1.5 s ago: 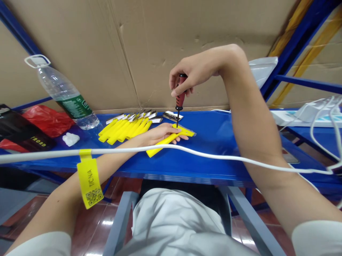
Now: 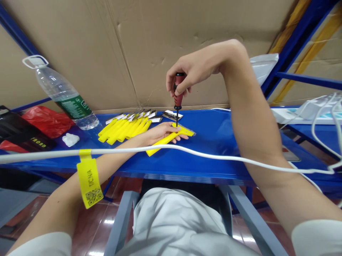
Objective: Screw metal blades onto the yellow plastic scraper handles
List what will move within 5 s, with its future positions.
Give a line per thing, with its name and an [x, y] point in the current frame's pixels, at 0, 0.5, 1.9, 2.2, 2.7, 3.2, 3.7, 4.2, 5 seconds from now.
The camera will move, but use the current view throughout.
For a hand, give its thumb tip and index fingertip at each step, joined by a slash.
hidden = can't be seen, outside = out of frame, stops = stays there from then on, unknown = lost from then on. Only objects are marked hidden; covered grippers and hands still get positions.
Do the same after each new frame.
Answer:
red and black screwdriver: [178, 99] [180, 98] [181, 99] [182, 97] [189, 83] [196, 67] [193, 75] [195, 66] [220, 26]
yellow scraper handle: [165, 142] [165, 141] [165, 142] [165, 141] [165, 139] [178, 125] [171, 131] [162, 121] [188, 119]
yellow clamp plate with metal blade: [185, 129] [186, 129] [185, 130] [185, 129] [187, 127] [185, 123] [183, 128] [173, 113] [202, 112]
left hand: [183, 130]/[188, 133] [183, 129]/[188, 132] [183, 130]/[188, 133] [183, 130]/[187, 134] [181, 126]/[184, 128] [180, 129]/[186, 126] [180, 135]/[182, 119] [173, 115]/[172, 117] [200, 110]/[203, 113]
right hand: [170, 100]/[172, 95] [170, 93]/[177, 92] [173, 95]/[176, 90] [177, 91]/[176, 88] [187, 71]/[188, 69] [200, 54]/[200, 51] [193, 62]/[193, 61] [196, 53]/[200, 53] outside/[241, 4]

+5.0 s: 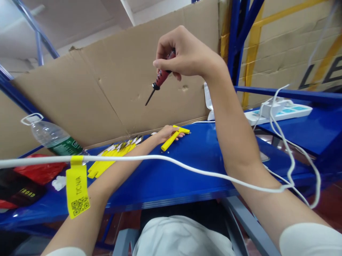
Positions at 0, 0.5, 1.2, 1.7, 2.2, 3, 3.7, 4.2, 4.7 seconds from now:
red and black screwdriver: [160, 80] [159, 77] [152, 89] [147, 89] [164, 36] [146, 55] [145, 75] [129, 104] [124, 101]
yellow scraper handle: [172, 139] [162, 137] [149, 160] stops
yellow scraper with blade: hidden hidden hidden hidden hidden [115, 160] [134, 125] [134, 133] [136, 134]
left hand: [180, 129]/[184, 131] [164, 125]/[164, 124] [155, 141]/[152, 144] [146, 146]/[140, 150] [136, 155]/[130, 153] [134, 155]/[136, 149] [136, 127]/[136, 118] [129, 122]/[137, 129] [129, 125]/[138, 131]
right hand: [160, 66]/[166, 68] [161, 64]/[163, 64] [151, 77]/[154, 78] [146, 77]/[150, 82] [158, 40]/[150, 35] [149, 65]/[149, 64] [145, 93]/[151, 90] [139, 119]/[142, 111] [134, 118]/[137, 109]

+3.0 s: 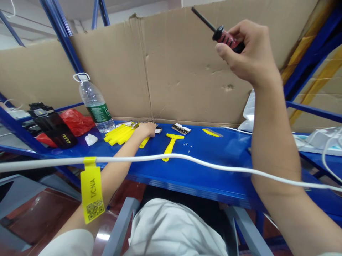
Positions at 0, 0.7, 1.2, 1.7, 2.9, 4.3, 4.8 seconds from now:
red and black screwdriver: [222, 36] [211, 58] [182, 85] [180, 81] [182, 88] [181, 88] [184, 83]
yellow scraper with blade: [137, 135] [168, 108] [171, 116] [173, 117] [171, 117] [170, 114] [168, 113]
left hand: [155, 137]/[157, 131] [171, 111]/[173, 102] [174, 104]/[173, 113] [172, 107]/[173, 115] [170, 105]/[172, 111] [171, 104]/[165, 98] [170, 104]/[162, 96]
right hand: [219, 48]/[220, 47] [201, 79]/[208, 77] [185, 103]/[192, 97] [181, 100]/[188, 92] [184, 110]/[182, 107] [182, 110]/[188, 103] [180, 106]/[181, 101]

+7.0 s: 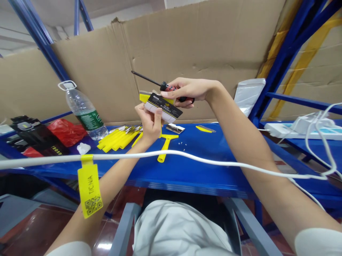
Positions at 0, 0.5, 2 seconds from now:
red and black screwdriver: [165, 87] [169, 87] [193, 60]
yellow scraper with blade: [157, 114] [165, 116] [186, 99]
black and white packaging card: [164, 108] [170, 111] [190, 120]
left hand: [161, 108]/[155, 106] [175, 117]/[158, 113] [180, 124]/[180, 124]
right hand: [162, 95]/[171, 100] [166, 101]/[177, 100] [184, 80]/[191, 80]

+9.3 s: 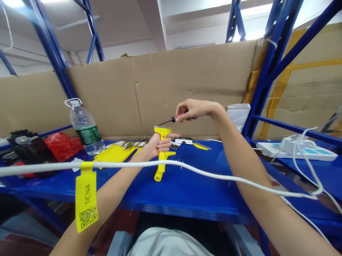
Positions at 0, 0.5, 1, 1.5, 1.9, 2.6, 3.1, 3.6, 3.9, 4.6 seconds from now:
red and black screwdriver: [174, 119] [180, 115] [184, 121] [184, 122] [184, 122] [185, 122] [184, 119] [187, 121] [186, 121] [189, 122]
yellow scraper with blade: [162, 147] [163, 148] [164, 150] [164, 151] [164, 151] [164, 152] [167, 156] [173, 161] stops
left hand: [169, 133]/[177, 134] [158, 123]/[170, 130] [155, 125]/[173, 131] [157, 125]/[174, 131] [157, 125]/[174, 131] [159, 125]/[175, 131] [165, 128]/[180, 135] [179, 142]/[185, 141] stops
right hand: [176, 123]/[179, 119] [181, 119]/[184, 115] [184, 123]/[186, 121] [185, 124]/[186, 122] [185, 124]/[187, 122] [183, 126]/[186, 123] [177, 120]/[183, 110] [179, 122]/[181, 113] [176, 118]/[181, 114] [179, 116]/[184, 114]

